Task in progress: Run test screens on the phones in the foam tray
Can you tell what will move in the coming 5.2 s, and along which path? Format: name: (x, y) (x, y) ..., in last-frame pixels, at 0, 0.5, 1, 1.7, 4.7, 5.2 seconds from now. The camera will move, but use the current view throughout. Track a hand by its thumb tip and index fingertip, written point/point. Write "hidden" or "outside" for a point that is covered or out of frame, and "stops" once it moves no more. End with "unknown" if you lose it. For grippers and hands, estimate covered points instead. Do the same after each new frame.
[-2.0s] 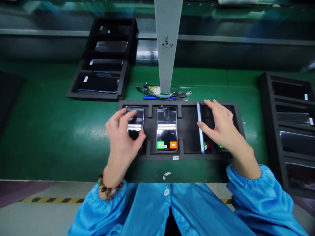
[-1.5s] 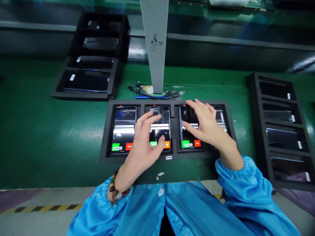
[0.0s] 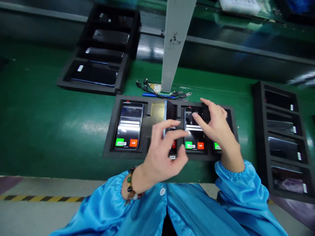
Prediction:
blue-edged smartphone with test screen: (194, 129) (194, 129) (194, 129) (197, 129) (174, 138) (174, 138)
blue-edged smartphone with test screen: (170, 126) (147, 135) stops
black pen: hidden hidden hidden hidden (239, 100) (253, 107)
left hand: (179, 145)/(186, 134) (162, 136)/(164, 124) (131, 126)/(128, 116) (121, 120)/(116, 110) (163, 117)/(164, 111) (208, 104)/(214, 105)
right hand: (194, 115)/(198, 100) (195, 126)/(200, 106) (194, 123)/(200, 105) (194, 121)/(197, 101) (239, 90)/(235, 93) (233, 90)/(234, 99)

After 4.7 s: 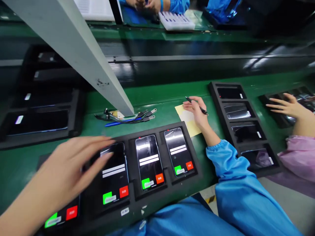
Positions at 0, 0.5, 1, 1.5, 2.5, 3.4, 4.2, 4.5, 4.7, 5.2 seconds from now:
black pen: (196, 106) (209, 110) (210, 111) (202, 104) (204, 107) (205, 107) (204, 107) stops
left hand: (121, 153)/(127, 142) (174, 116)/(181, 114) (176, 116)/(182, 114) (176, 116)/(182, 114) (174, 116)/(181, 113) (152, 198)/(155, 179) (135, 190)/(139, 180) (137, 189)/(138, 182) stops
right hand: (192, 98)/(192, 100) (188, 100)/(194, 105) (193, 96)/(197, 101) (191, 102)/(201, 103) (188, 107)/(193, 110) (188, 107)/(194, 109) (185, 105)/(194, 109) (187, 106)/(194, 109) stops

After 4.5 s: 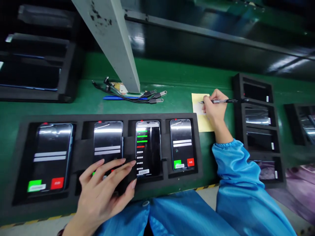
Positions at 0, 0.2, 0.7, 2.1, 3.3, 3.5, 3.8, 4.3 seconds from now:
black pen: (224, 101) (222, 101) (222, 100) (223, 100) (225, 99) (225, 99) (226, 100) (179, 96)
right hand: (203, 96)/(211, 101) (202, 97)/(210, 102) (203, 98)/(210, 103) (205, 98)/(211, 103) (206, 97)/(212, 102) (207, 97)/(213, 102) (208, 91)/(214, 101) (193, 91)/(187, 86)

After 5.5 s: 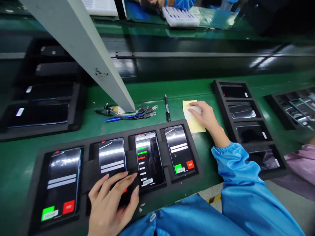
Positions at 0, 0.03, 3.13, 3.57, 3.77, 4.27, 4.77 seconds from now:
black pen: (167, 108) (167, 108) (164, 100) (167, 86) hidden hidden hidden
yellow label sheet: (194, 116) (194, 117) (161, 95) (171, 77) hidden hidden hidden
right hand: (189, 110)/(189, 107) (189, 110)/(189, 107) (158, 103)/(162, 96) (164, 89)/(169, 80) unknown

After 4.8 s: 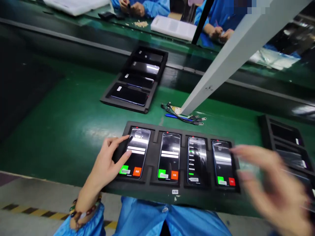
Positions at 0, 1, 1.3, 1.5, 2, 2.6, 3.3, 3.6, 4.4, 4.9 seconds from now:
left hand: (128, 150)/(127, 137) (134, 164)/(139, 151) (142, 153)/(143, 138) (144, 146)/(144, 133) (144, 144)/(142, 134) (142, 143)/(143, 134) (141, 146)/(143, 135) (138, 145)/(142, 136) (137, 145)/(139, 139) (139, 144)/(142, 138)
right hand: (194, 133)/(192, 125) (249, 192)/(241, 179) (263, 179)/(258, 166) (252, 165)/(251, 152) (247, 167)/(239, 156) (242, 164)/(235, 153) (215, 165)/(207, 155) (215, 168)/(208, 158) (206, 169)/(198, 160) (195, 162)/(187, 151)

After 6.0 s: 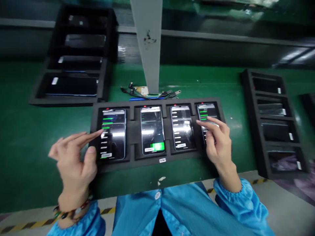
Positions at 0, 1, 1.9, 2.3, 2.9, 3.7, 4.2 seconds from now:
left hand: (94, 146)/(97, 134) (99, 138)/(72, 121) (102, 130)/(82, 115) (139, 126)/(133, 108) (141, 128)/(129, 109) (97, 139)/(90, 128) (97, 130)/(99, 120)
right hand: (207, 133)/(198, 123) (220, 135)/(215, 122) (197, 134)/(196, 128) (197, 133)/(196, 123) (199, 131)/(196, 129) (218, 125)/(215, 116) (222, 129)/(217, 119)

